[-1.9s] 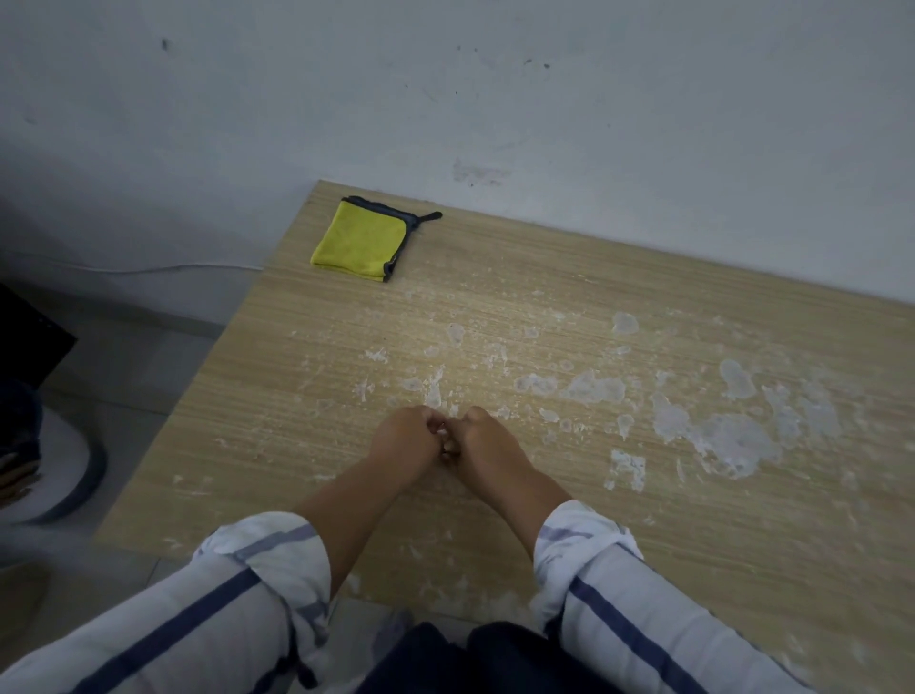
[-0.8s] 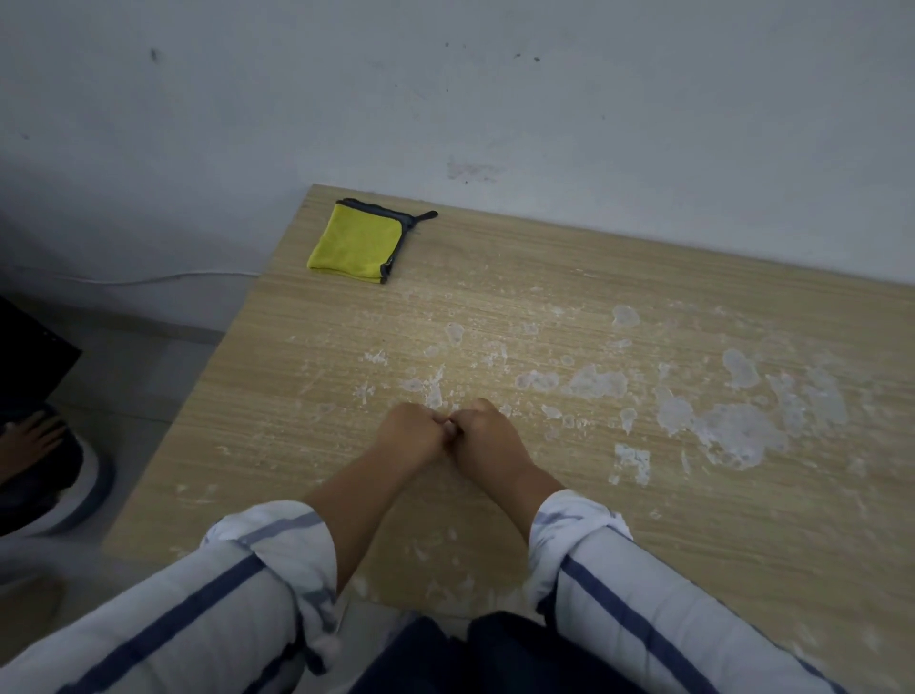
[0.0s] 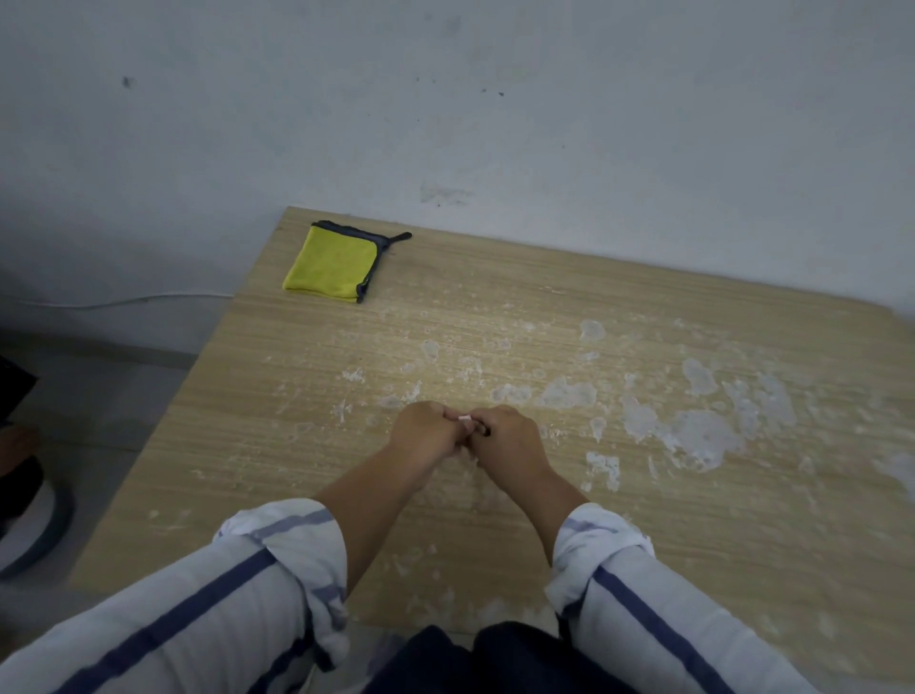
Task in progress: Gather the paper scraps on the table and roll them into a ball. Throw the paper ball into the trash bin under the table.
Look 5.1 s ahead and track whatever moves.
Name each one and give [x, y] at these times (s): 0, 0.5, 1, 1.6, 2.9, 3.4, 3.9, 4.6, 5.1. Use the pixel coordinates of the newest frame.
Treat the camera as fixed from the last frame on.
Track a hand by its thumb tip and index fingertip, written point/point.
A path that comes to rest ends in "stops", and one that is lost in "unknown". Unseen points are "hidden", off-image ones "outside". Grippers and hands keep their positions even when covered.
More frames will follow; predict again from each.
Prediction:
bunch of paper scraps: [466, 421] [467, 434] [475, 430] [612, 440] outside outside outside [869, 585] [832, 580]
left hand: [473, 422]/[471, 429] [471, 436]/[469, 437] [485, 432]/[482, 434] [638, 447]/[632, 442] outside outside outside outside outside
right hand: [471, 427]/[464, 437] [469, 442]/[456, 449] [482, 448]/[470, 455] [644, 453]/[637, 466] outside outside outside outside [883, 581]/[877, 583]

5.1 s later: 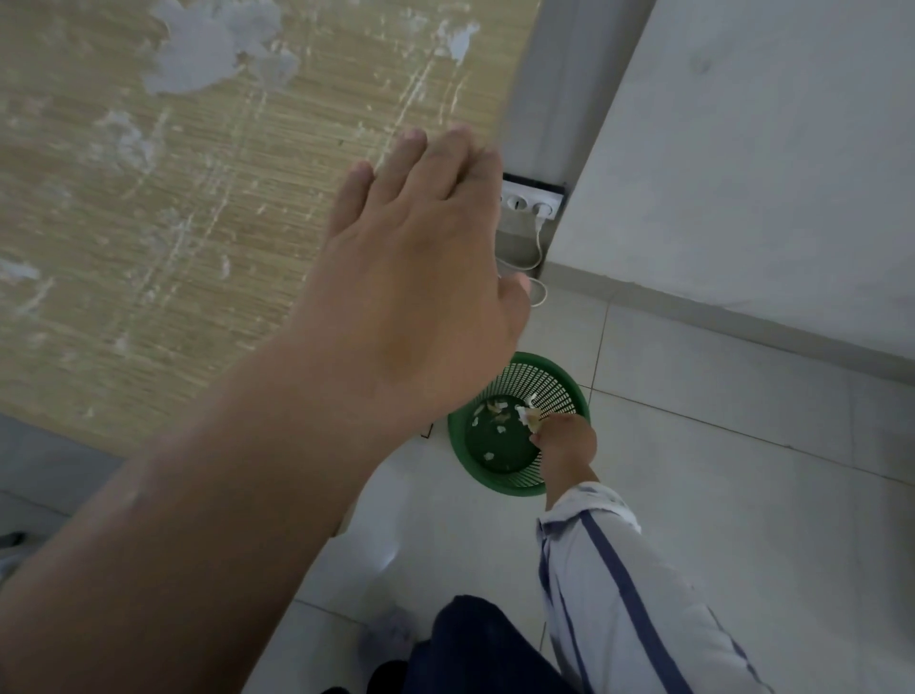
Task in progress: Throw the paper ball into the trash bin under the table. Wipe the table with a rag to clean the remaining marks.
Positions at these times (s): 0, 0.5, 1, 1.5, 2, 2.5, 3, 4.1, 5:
bunch of paper scraps: [529, 418] [501, 443] [501, 443] [501, 443] hidden hidden hidden hidden hidden
left hand: [524, 258]/[495, 113] [521, 252]/[493, 115] [501, 245]/[480, 116] [368, 154]/[349, 35] unknown
right hand: [546, 411]/[544, 415] [547, 427]/[541, 420] [548, 364]/[532, 374] [478, 112]/[482, 123] unknown

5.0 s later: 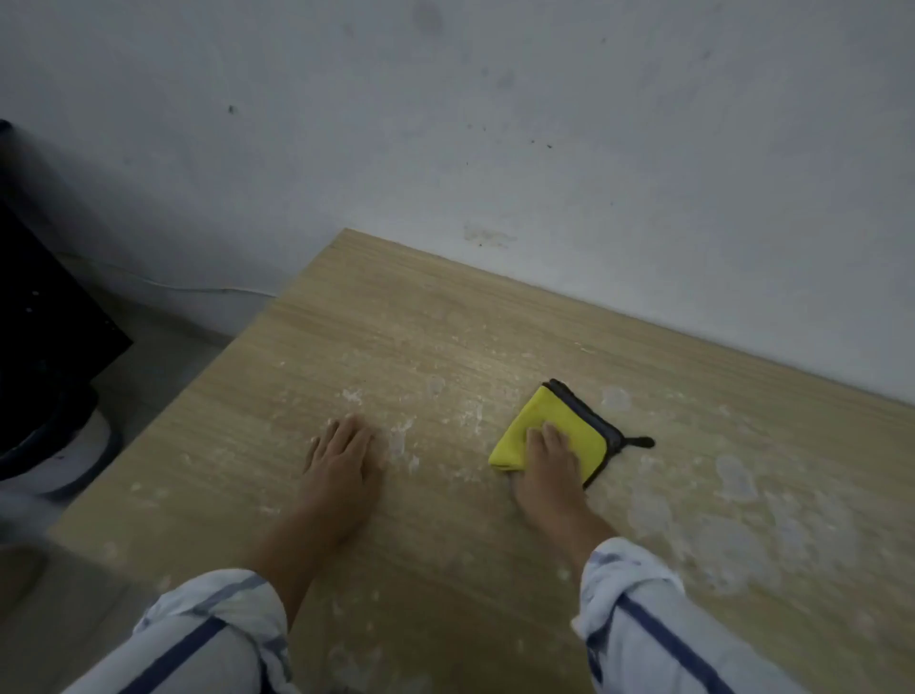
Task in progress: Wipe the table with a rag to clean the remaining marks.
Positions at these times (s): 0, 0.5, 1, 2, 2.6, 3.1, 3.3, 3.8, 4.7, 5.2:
yellow rag with dark trim: [555, 434] [421, 464] [302, 439] [151, 443] [212, 446] [328, 408] [296, 363] [305, 325] [407, 278] [487, 335]
left hand: [378, 454]/[366, 419] [380, 432]/[373, 415] [333, 457]/[338, 422] [200, 443]/[179, 420] [252, 465]/[243, 423] [339, 440]/[349, 409] [314, 388]/[320, 359] [321, 347]/[323, 330] [408, 300]/[410, 293] [479, 350]/[492, 326]
right hand: [523, 465]/[534, 424] [421, 468]/[443, 435] [450, 471]/[461, 440] [394, 446]/[411, 415] [360, 427]/[380, 398] [408, 411]/[422, 385] [407, 403]/[420, 385] [415, 395]/[427, 374] [477, 355]/[481, 334] [519, 351]/[527, 332]

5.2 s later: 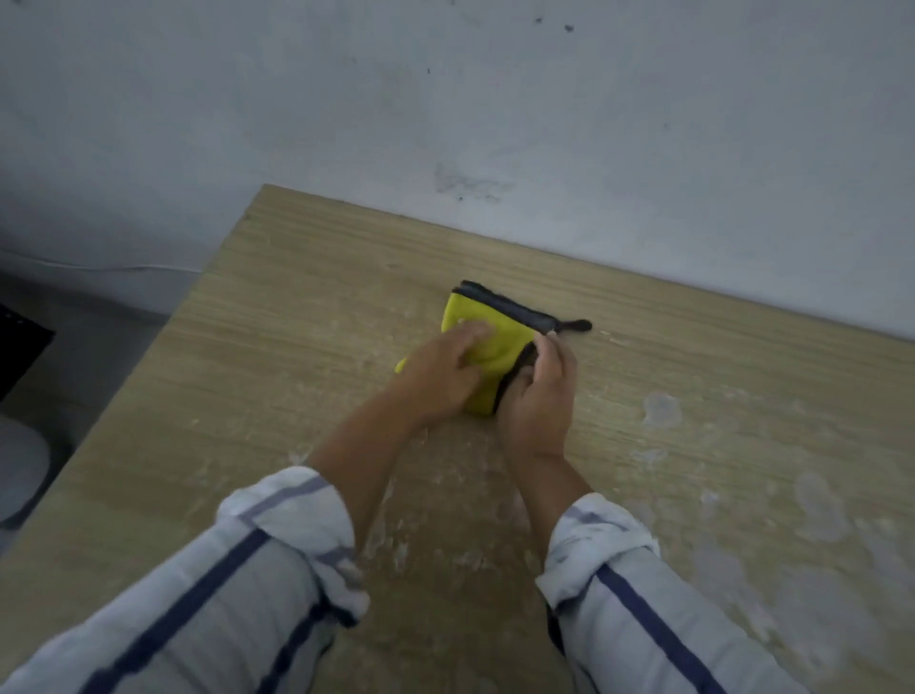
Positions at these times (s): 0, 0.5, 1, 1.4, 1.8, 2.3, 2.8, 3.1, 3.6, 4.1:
yellow rag with dark trim: [483, 345] [621, 386] [588, 526] [419, 626] [439, 671] [497, 690] outside outside outside outside
left hand: [474, 364]/[489, 325] [376, 387]/[363, 347] [300, 507]/[293, 450] [274, 558]/[279, 494] [309, 595]/[312, 527] [397, 626]/[399, 553] [495, 654]/[498, 577] [556, 689]/[562, 609] outside/[591, 613] [578, 667]/[582, 589]
right hand: [532, 366]/[539, 334] [578, 399]/[606, 373] [537, 539]/[584, 504] [349, 648]/[400, 585] [382, 680]/[435, 617] outside/[497, 649] outside/[596, 686] outside outside outside

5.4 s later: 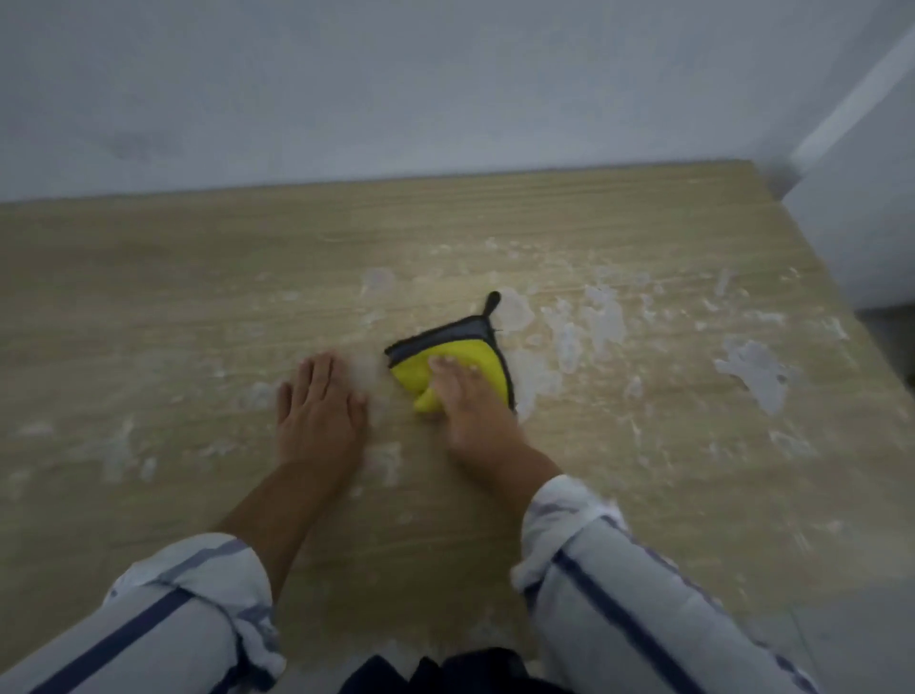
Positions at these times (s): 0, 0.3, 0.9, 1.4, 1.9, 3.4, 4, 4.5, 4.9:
yellow rag with dark trim: [455, 366] [425, 318] [307, 328] [303, 258] [330, 246] [540, 245] [573, 329] [614, 406] [652, 418]
left hand: [356, 389]/[333, 351] [293, 389]/[273, 353] [248, 351]/[226, 320] [257, 294]/[233, 269] [257, 293]/[235, 266] [437, 276]/[419, 249] [494, 334]/[481, 297] [530, 386]/[520, 342] [509, 393]/[499, 349]
right hand: [442, 406]/[435, 359] [400, 340]/[406, 308] [303, 368]/[289, 328] [297, 291]/[292, 253] [312, 279]/[310, 243] [510, 254]/[533, 228] [535, 351]/[563, 317] [566, 415]/[593, 385] [611, 424]/[650, 391]

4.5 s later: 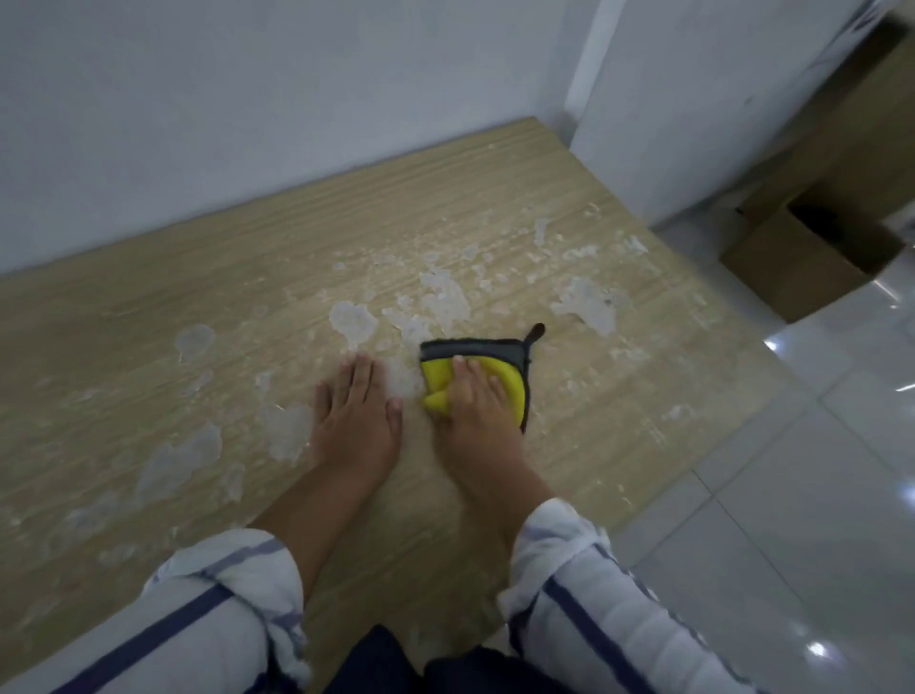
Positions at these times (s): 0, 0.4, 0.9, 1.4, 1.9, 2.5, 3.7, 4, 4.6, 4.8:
yellow rag with dark trim: [476, 381] [509, 380] [327, 385] [338, 351] [449, 358] [548, 436] [635, 258] [514, 320] [476, 281] [566, 199]
left hand: [392, 392]/[370, 353] [372, 408]/[350, 367] [254, 431]/[218, 399] [274, 412]/[241, 381] [381, 384]/[354, 348] [448, 393]/[430, 352] [503, 332]/[477, 303] [448, 331]/[418, 309] [422, 311]/[387, 292] [422, 296]/[388, 276]
right hand: [435, 407]/[453, 369] [476, 400]/[502, 356] [306, 430]/[303, 373] [317, 403]/[312, 350] [420, 387]/[425, 346] [517, 474]/[535, 416] [621, 277]/[623, 240] [517, 353]/[492, 326] [484, 310]/[464, 270] [544, 211]/[551, 192]

